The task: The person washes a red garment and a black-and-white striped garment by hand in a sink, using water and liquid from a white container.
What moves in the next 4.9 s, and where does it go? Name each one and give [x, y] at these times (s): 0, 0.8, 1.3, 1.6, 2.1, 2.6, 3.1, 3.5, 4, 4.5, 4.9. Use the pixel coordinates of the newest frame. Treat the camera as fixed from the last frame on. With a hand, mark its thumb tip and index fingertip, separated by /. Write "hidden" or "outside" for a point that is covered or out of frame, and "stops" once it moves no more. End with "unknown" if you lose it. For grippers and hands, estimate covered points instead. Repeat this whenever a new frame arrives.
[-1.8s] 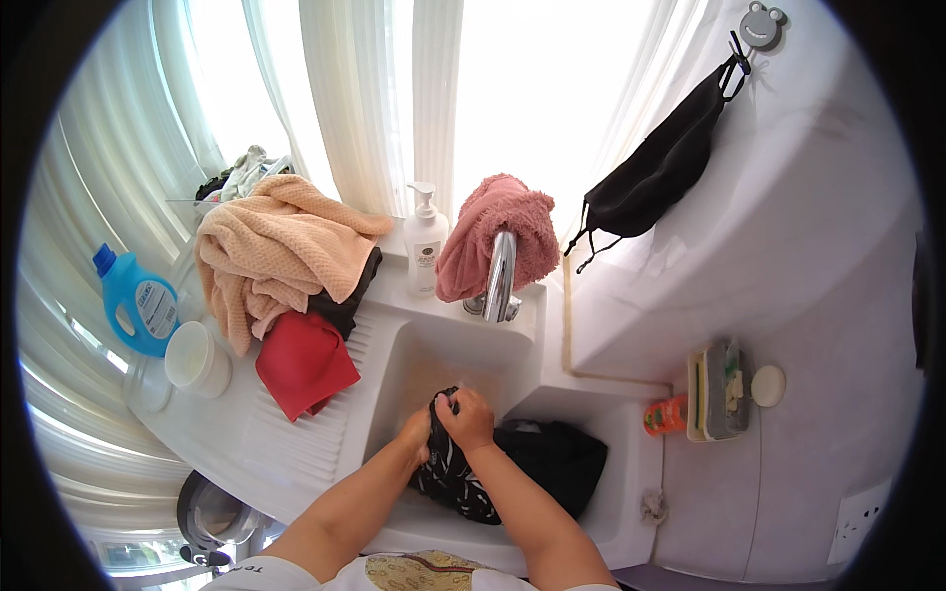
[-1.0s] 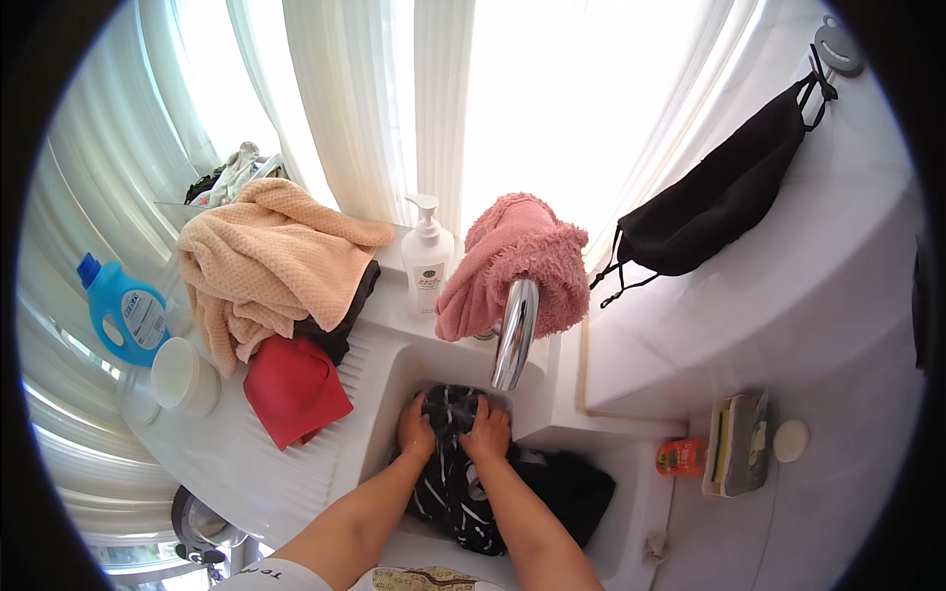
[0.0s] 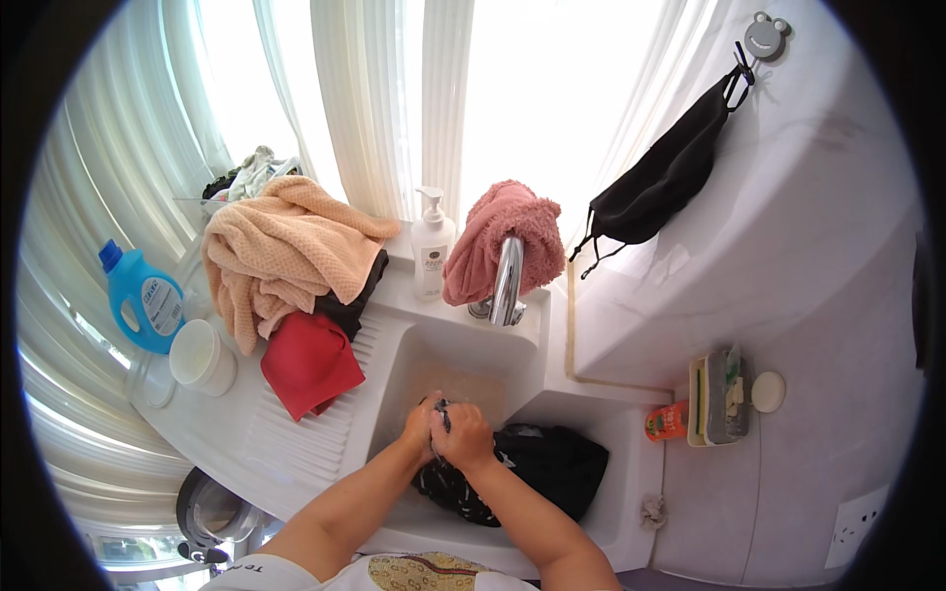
black-and-white striped garment: [452, 476] [455, 460] [457, 467] [457, 459] [471, 429] [450, 462] [455, 462] [455, 453] [454, 448] [448, 468] [454, 462]
left hand: [432, 389]/[448, 403] [444, 390]/[440, 377] [427, 396]/[458, 400] [439, 376]/[457, 384] [454, 378]/[446, 383] [447, 413]/[441, 386] [451, 415]/[453, 381] [446, 397]/[433, 371] [427, 385]/[449, 386] [438, 388]/[444, 396] [446, 410]/[437, 396]
right hand: [430, 417]/[448, 415] [457, 416]/[466, 386] [422, 429]/[431, 407] [450, 380]/[465, 377] [483, 403]/[499, 388] [470, 419]/[483, 406] [467, 431]/[467, 396] [465, 403]/[487, 374] [438, 432]/[460, 392] [438, 409]/[454, 402] [451, 418]/[468, 387]

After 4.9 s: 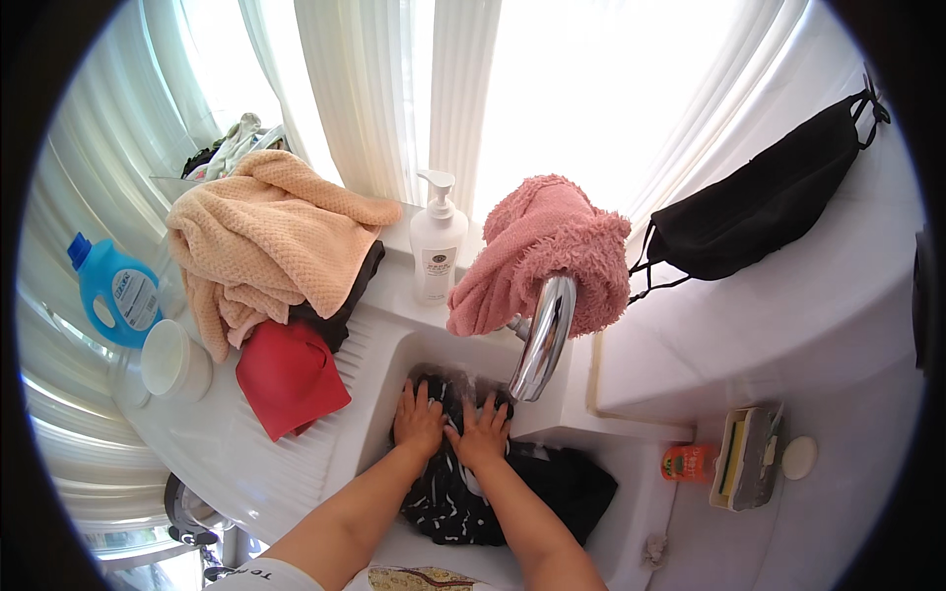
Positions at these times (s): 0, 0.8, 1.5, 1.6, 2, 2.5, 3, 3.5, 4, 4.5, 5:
black-and-white striped garment: [449, 476] [443, 488] [448, 477] [450, 476] [440, 476] [444, 490] [447, 466] [446, 474] [442, 494] [449, 469] [447, 473]
left hand: [443, 417]/[435, 403] [428, 394]/[464, 404] [444, 417]/[437, 389] [446, 411]/[439, 387] [417, 386]/[439, 390] [426, 403]/[442, 413] [428, 388]/[429, 390] [443, 405]/[439, 384] [433, 400]/[450, 412] [442, 397]/[425, 382] [449, 416]/[439, 389]
right hand: [449, 427]/[469, 394] [411, 447]/[426, 422] [457, 420]/[475, 395] [460, 411]/[480, 387] [407, 444]/[425, 418] [429, 435]/[443, 432] [466, 399]/[482, 396] [456, 410]/[465, 399] [417, 449]/[433, 429] [456, 421]/[470, 398] [456, 427]/[466, 391]

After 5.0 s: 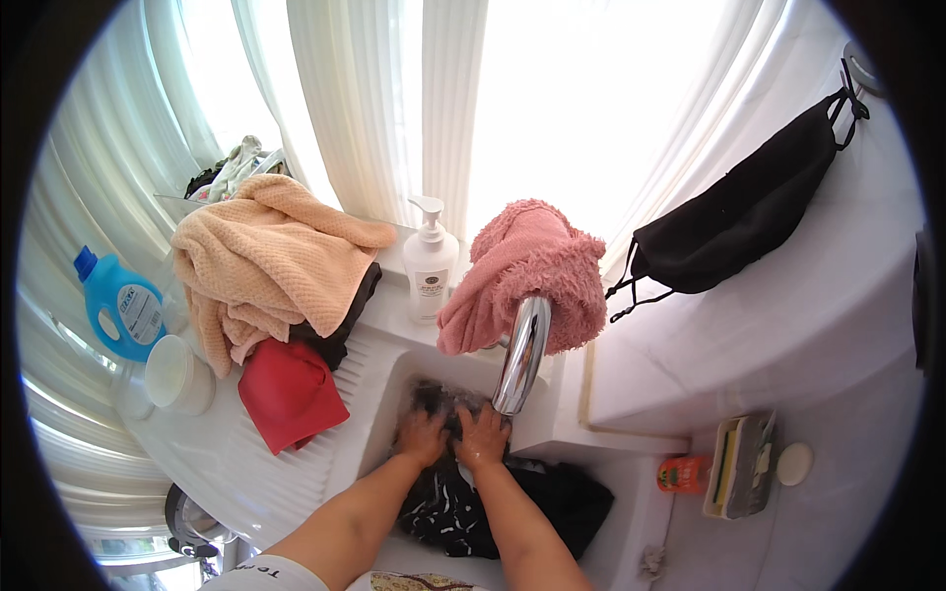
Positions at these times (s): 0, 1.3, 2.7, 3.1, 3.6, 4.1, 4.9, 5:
black-and-white striped garment: [446, 488] [447, 485] [440, 493] [465, 505] [449, 474] [448, 479] [450, 491] [453, 482]
left hand: [448, 432]/[438, 406] [418, 391]/[427, 386] [456, 479]/[464, 463] [429, 516]/[430, 463] [445, 417]/[436, 393] [444, 417]/[443, 413] [445, 416]/[452, 428] [444, 410]/[439, 412]
right hand: [455, 443]/[465, 408] [425, 460]/[453, 428] [477, 467]/[470, 436] [521, 446]/[505, 448] [477, 424]/[500, 402] [465, 431]/[487, 414] [468, 410]/[478, 418] [477, 405]/[493, 400]

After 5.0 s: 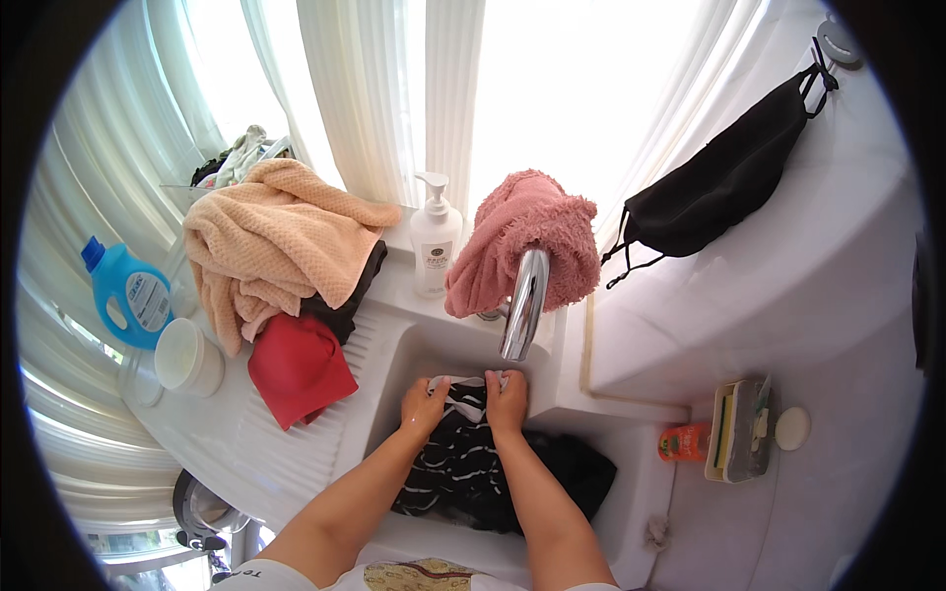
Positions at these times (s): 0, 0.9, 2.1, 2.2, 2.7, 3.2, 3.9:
left hand: [447, 386]/[442, 389] [441, 399]/[453, 404] [441, 391]/[456, 398] [450, 391]/[461, 402] [447, 397]/[435, 383] [422, 385]/[439, 390] [444, 387]/[432, 375]
right hand: [479, 381]/[495, 376] [452, 406]/[463, 408] [450, 404]/[463, 404] [462, 401]/[473, 402] [462, 411]/[475, 394] [410, 426]/[427, 414] [467, 396]/[487, 381]

